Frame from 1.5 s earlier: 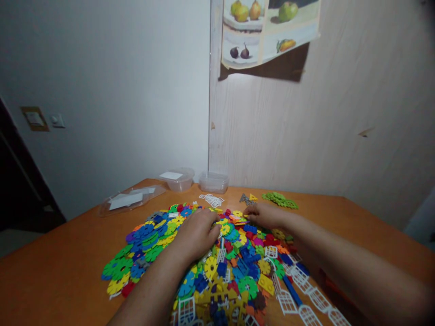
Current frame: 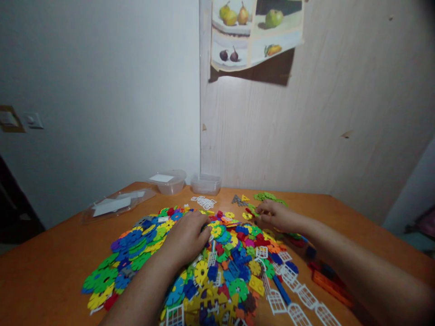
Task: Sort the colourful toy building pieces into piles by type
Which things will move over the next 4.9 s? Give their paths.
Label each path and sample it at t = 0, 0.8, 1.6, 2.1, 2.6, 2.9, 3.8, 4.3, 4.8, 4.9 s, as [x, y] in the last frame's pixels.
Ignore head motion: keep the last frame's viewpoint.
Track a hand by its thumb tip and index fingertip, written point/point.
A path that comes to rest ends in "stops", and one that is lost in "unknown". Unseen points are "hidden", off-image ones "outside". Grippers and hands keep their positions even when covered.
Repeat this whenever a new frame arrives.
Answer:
lime green piece: [252, 211] [264, 198] hidden hidden hidden hidden hidden hidden hidden hidden
yellow flower disc: [247, 216] [247, 216] [244, 219] [241, 221] [232, 219] [231, 219] [297, 220] hidden hidden hidden
right hand: [262, 217]/[259, 216] [264, 206]/[265, 208] [246, 220]/[244, 218] [248, 224]/[246, 219] [235, 226]/[236, 222] [235, 225]/[237, 226] [302, 219]/[303, 221] [283, 245]/[278, 243] [271, 248]/[265, 247] [285, 255]/[282, 255]

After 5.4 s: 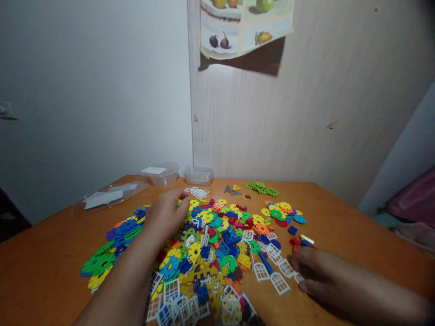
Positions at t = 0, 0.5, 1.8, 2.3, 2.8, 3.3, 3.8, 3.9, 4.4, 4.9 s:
left hand: [190, 198]/[188, 199] [195, 199]/[194, 200] [190, 205]/[190, 206] [194, 206]/[194, 206] [192, 204]/[193, 204] [188, 201]/[189, 203] [189, 202]/[190, 203] [190, 202]/[191, 203] [189, 200]/[188, 202] [185, 197]/[185, 199]

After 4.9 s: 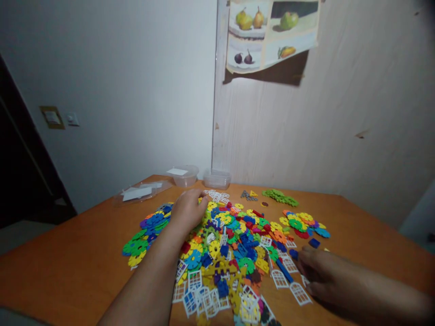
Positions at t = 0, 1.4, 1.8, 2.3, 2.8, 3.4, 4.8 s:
white window frame piece: [290, 264] [290, 264] [290, 264] [290, 263] [250, 209] hidden hidden
right hand: [307, 282]/[307, 281] [254, 206]/[256, 206] [300, 268]/[298, 264] [297, 273]/[293, 262] [248, 205]/[251, 209] [255, 213]/[258, 213] [236, 203]/[235, 202]

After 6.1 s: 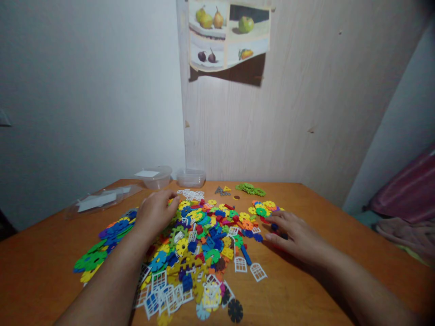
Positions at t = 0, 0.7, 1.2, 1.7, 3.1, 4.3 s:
long orange block: [288, 252] [296, 261] stops
left hand: [179, 197]/[177, 199] [181, 199]/[178, 201] [183, 199]/[180, 202] [183, 198]/[180, 200] [187, 201]/[185, 202] [188, 202]/[186, 203]
right hand: [268, 237]/[266, 223] [273, 233]/[273, 234] [258, 225]/[259, 227] [286, 228]/[290, 230] [259, 227]/[257, 223] [253, 228]/[254, 225]

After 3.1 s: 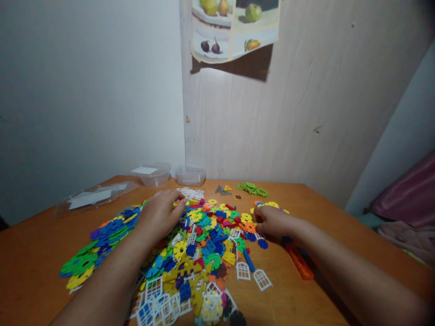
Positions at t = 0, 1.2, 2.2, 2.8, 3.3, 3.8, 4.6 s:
yellow flower disc: [246, 218] [246, 218] [246, 219] [247, 217] [275, 202] [270, 206] hidden
right hand: [260, 229]/[259, 225] [255, 230]/[256, 226] [249, 228]/[248, 219] [248, 224]/[253, 217] [272, 203]/[280, 205] [276, 207]/[282, 208] [278, 203]/[281, 205]

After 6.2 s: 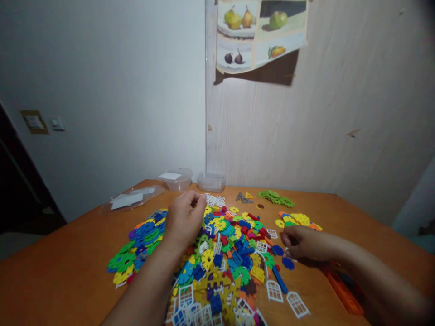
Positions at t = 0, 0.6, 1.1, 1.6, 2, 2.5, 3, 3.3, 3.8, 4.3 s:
small white lattice window: [272, 234] [272, 234] [272, 234] [272, 234] [272, 234] [271, 234] [271, 231] [260, 215] [227, 199] hidden
left hand: [205, 196]/[202, 206] [174, 179]/[177, 197] [179, 174]/[183, 188] [203, 196]/[199, 208] [204, 197]/[201, 207] [212, 200]/[208, 208] [210, 202]/[207, 210] [212, 218]/[210, 217] [208, 223]/[207, 223] [208, 224]/[205, 225]

